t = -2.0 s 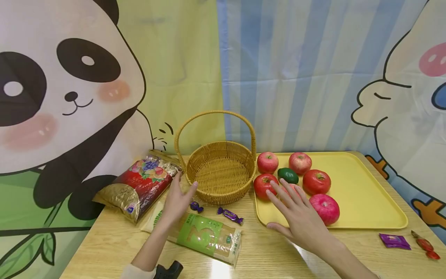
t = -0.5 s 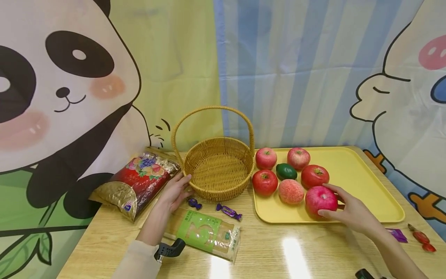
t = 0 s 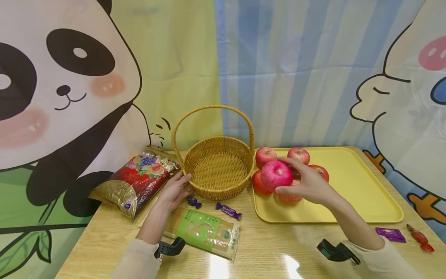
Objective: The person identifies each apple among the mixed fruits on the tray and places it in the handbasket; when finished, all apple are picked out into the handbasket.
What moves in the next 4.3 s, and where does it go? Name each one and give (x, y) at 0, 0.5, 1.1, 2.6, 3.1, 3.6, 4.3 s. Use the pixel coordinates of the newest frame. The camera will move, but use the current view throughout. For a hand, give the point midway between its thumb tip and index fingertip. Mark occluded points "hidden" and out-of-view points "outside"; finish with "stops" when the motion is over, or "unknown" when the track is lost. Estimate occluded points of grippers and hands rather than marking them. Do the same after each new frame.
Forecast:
magenta apple: (277, 176) (232, 152) (220, 149) stops
right hand: (275, 174) (228, 150) (217, 146) (223, 153) (283, 172) (312, 172) (318, 176)

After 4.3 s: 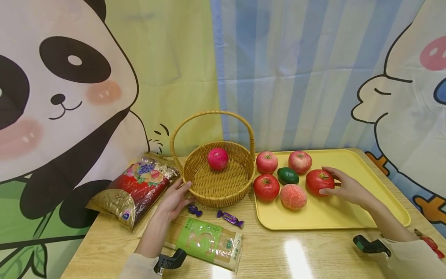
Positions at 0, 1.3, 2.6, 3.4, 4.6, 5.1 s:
large red apple: (319, 182) (242, 165) (199, 170) (202, 168) stops
right hand: (321, 180) (243, 163) (203, 166) (278, 152) (303, 160) (297, 155)

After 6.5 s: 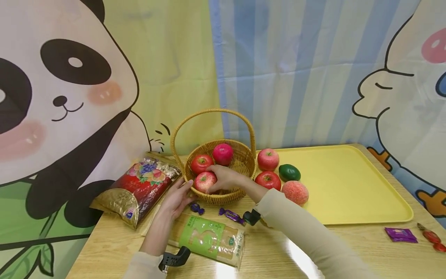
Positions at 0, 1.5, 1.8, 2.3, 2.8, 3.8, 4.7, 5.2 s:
red apple: (268, 182) (268, 182) (268, 182) (267, 185) (270, 181) (231, 163) (233, 167) (235, 168)
right hand: (203, 182) (271, 172) (269, 180) (267, 183) (270, 180) (230, 161) (231, 166) (232, 165)

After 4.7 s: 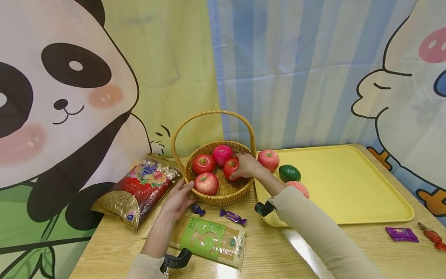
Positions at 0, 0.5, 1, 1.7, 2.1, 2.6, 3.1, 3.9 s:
pink apple: (268, 160) (268, 160) (268, 160) (268, 161) (268, 161) (268, 159) (261, 163) (227, 183)
right hand: (231, 167) (232, 166) (257, 160) (271, 157) (269, 158) (268, 157) (262, 162) (227, 181)

